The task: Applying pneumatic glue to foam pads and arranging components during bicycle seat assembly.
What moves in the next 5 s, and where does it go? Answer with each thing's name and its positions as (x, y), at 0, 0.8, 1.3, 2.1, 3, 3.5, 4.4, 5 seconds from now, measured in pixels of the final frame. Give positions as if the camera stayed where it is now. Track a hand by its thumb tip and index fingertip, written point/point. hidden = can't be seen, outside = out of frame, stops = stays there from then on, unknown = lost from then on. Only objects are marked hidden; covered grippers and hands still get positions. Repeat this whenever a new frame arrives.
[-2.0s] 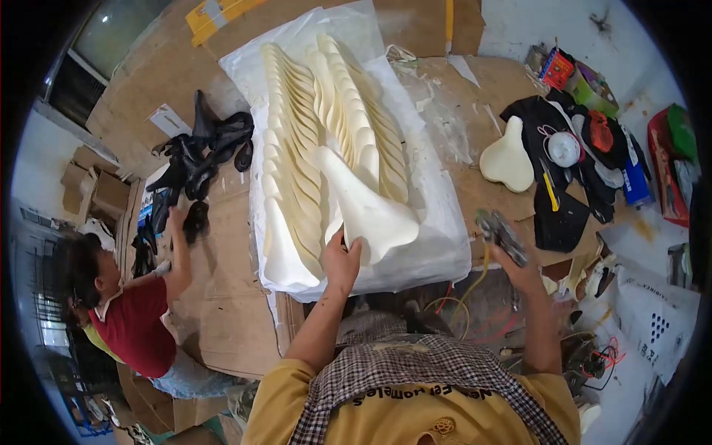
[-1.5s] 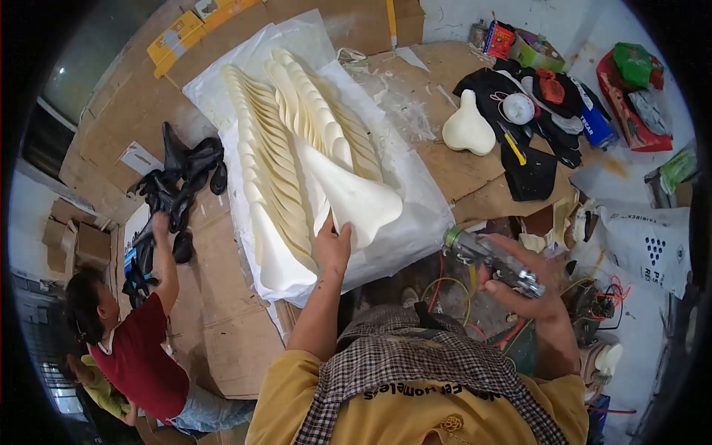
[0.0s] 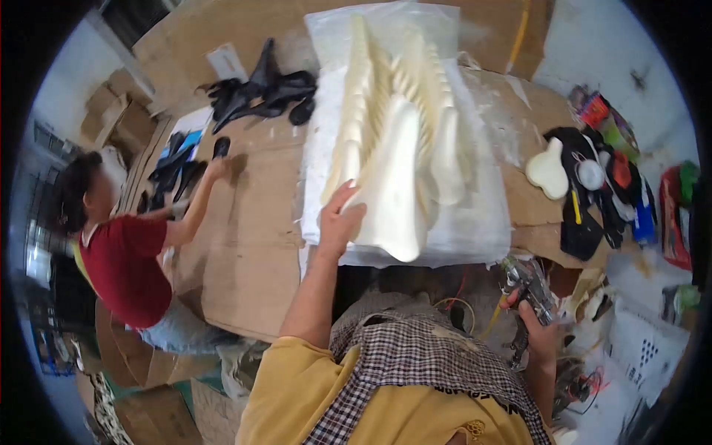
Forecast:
metal glue spray gun: (530, 289) (450, 299) (458, 301) (457, 294) (495, 313) (545, 297) (558, 256) (541, 236)
cream foam saddle pad: (392, 195) (262, 262) stops
cream foam saddle pad: (348, 169) (358, 211) (341, 217) (242, 184) stops
cream foam saddle pad: hidden hidden (368, 190) (362, 187) (263, 224) stops
cream foam saddle pad: hidden hidden hidden hidden (373, 173) (417, 172) (421, 163) (425, 178)
left hand: (359, 211)/(354, 193) (331, 228)/(325, 209) (305, 235)/(302, 224) (330, 201)/(326, 193) (345, 183)/(339, 173) (399, 182)/(396, 172) (403, 171)/(389, 152) (411, 194)/(398, 182)
right hand: (523, 303)/(522, 285) (445, 318)/(449, 279) (443, 322)/(459, 277) (438, 315)/(461, 271) (477, 327)/(498, 293) (533, 310)/(540, 289) (551, 269)/(556, 245) (536, 250)/(535, 240)

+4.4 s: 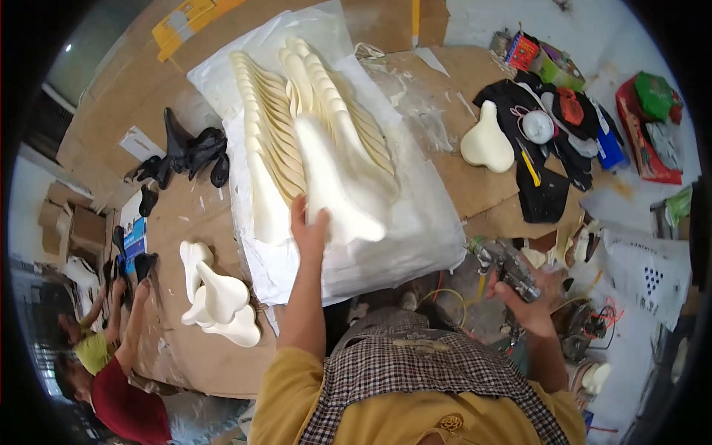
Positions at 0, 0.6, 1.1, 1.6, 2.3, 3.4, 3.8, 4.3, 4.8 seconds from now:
metal glue spray gun: (507, 268) (486, 242) (409, 254) (377, 287) (365, 283) (413, 219) (378, 211) (336, 209) (334, 223)
cream foam saddle pad: (339, 195) (349, 208) (186, 307) (187, 273) (187, 273) hidden hidden hidden hidden
bunch of cream foam pads: hidden hidden hidden (293, 207) (292, 203) (281, 185) (219, 270) (193, 323) (180, 306)
left hand: (322, 213)/(302, 197) (338, 232)/(323, 222) (198, 309)/(200, 313) (271, 223)/(264, 215) (264, 212)/(259, 207) (266, 196)/(265, 192) (224, 292)/(228, 294) (185, 324)/(182, 339) (206, 147)/(203, 142)
right hand: (500, 289)/(503, 253) (484, 261)/(481, 248) (409, 279)/(403, 236) (360, 317)/(378, 268) (351, 310)/(371, 260) (406, 243)/(405, 205) (377, 232)/(372, 202) (334, 227)/(335, 201) (335, 236)/(336, 218)

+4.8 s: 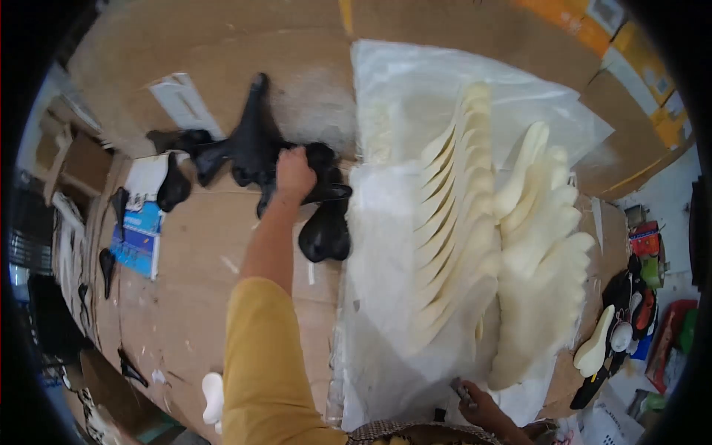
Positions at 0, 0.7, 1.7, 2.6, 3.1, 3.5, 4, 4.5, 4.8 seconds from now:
metal glue spray gun: (462, 390) (455, 390) (459, 387) (466, 379) (464, 377) (466, 382) (472, 389) (465, 370) (462, 368)
black plastic saddle shell: (251, 133) (251, 133) (276, 219) (178, 226) (178, 226) hidden hidden hidden hidden
black plastic saddle shell: (298, 178) (230, 261) (212, 308) (212, 308) (212, 308) (202, 310) (191, 311) (182, 312) (144, 340)
black plastic saddle shell: (325, 231) (325, 231) (325, 231) (107, 139) (105, 250) (136, 261) stops
black plastic saddle shell: (211, 159) (211, 159) (211, 159) (211, 159) (211, 159) (212, 172) (185, 212) (174, 257) (174, 257)
left hand: (304, 167)/(300, 154) (217, 216)/(213, 209) (322, 227)/(310, 203) (123, 140)/(117, 144) (128, 234)/(109, 234) (195, 175)/(185, 151) (176, 234)/(171, 243) (191, 320)/(165, 315) (170, 349)/(159, 361)
right hand: (460, 409)/(464, 383) (449, 407)/(456, 382) (455, 401)/(460, 380) (459, 392)/(466, 379) (459, 390)/(463, 376) (459, 392)/(464, 381) (468, 397)/(472, 384) (457, 383)/(462, 374) (458, 383)/(461, 371)

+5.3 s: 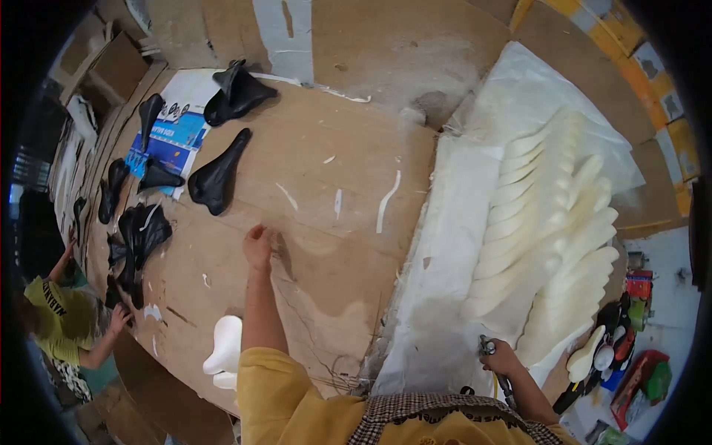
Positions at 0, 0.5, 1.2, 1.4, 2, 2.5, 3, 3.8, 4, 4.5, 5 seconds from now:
metal glue spray gun: (487, 348) (490, 372) outside outside outside outside outside (548, 431) (548, 433) (541, 434) outside
cream foam saddle pad: hidden (504, 293) (496, 287) (496, 309) (433, 355) (433, 355) (433, 355) (435, 353) (215, 417) hidden hidden
cream foam saddle pad: hidden hidden (551, 357) (551, 357) (551, 357) (503, 315) (304, 416) stops
cream foam saddle pad: hidden hidden hidden hidden hidden (583, 388) (569, 393) outside outside hidden hidden
cream foam saddle pad: hidden hidden hidden hidden hidden hidden (550, 363) (550, 363) (550, 363) (550, 363) (559, 343)
left hand: (267, 225)/(261, 221) (333, 283)/(330, 276) (459, 287)/(464, 268) (452, 303)/(457, 287) (505, 339)/(508, 322) (482, 332)/(479, 320) (518, 328)/(519, 319) (371, 390)/(369, 381) outside/(239, 436) (365, 368)/(362, 361) (477, 273)/(474, 254)
right hand: (483, 360)/(486, 350) (480, 383)/(492, 360) outside/(559, 441) outside outside outside outside/(548, 441) (535, 440)/(548, 421) (537, 443)/(549, 423) outside/(545, 425) outside/(558, 439)

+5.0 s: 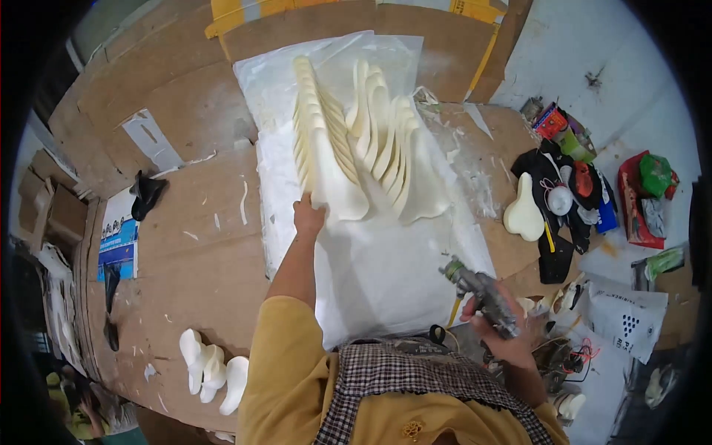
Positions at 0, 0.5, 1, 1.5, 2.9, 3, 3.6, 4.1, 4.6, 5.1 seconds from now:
metal glue spray gun: (482, 296) (489, 249) (524, 318) (534, 295) (523, 267) (546, 268) (532, 251) (520, 264) (539, 269) (528, 239)
cream foam saddle pad: (337, 187) (277, 203) (349, 172) (430, 201) hidden hidden hidden hidden hidden hidden
bunch of cream foam pads: hidden hidden hidden hidden (426, 173) (426, 173) (390, 195) (361, 198) (413, 186) (387, 212)
left hand: (314, 209)/(304, 199) (255, 240)/(251, 231) (305, 193)/(289, 181) (368, 226)/(360, 210) (307, 234)/(298, 224) (355, 206)/(345, 194) (326, 222)/(320, 217) (308, 225)/(305, 219) (364, 197)/(343, 180) (339, 239)/(331, 225)
right hand: (472, 318)/(480, 279) (477, 276)/(480, 237) (514, 333)/(523, 304) (523, 310)/(526, 292) (521, 282)/(520, 255) (537, 284)/(536, 255) (528, 270)/(526, 241) (516, 283)/(514, 255) (531, 287)/(533, 256) (524, 261)/(520, 227)

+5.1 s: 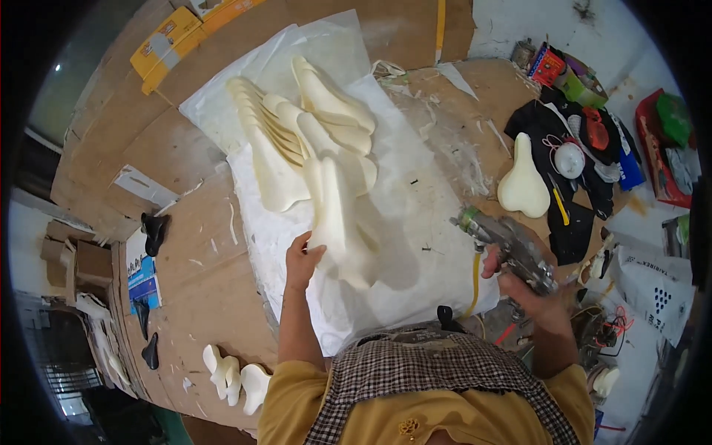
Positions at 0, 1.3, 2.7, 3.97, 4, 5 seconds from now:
metal glue spray gun: (507, 249) (513, 223) (459, 273) (455, 270) (456, 270) (430, 263)
bunch of cream foam pads: (339, 228) (278, 240) outside hidden hidden hidden
cream foam saddle pad: hidden (325, 139) (325, 139) (289, 134) (293, 133) (226, 201)
left hand: (320, 248)/(313, 234) (280, 264)/(276, 254) outside/(253, 442) (340, 165)/(333, 165) (334, 165)/(327, 165) (258, 217)/(256, 208)
right hand: (499, 281)/(497, 232) (500, 254)/(497, 203) (466, 291)/(452, 265) (443, 297)/(458, 250) (445, 298)/(460, 251) (416, 289)/(429, 237)

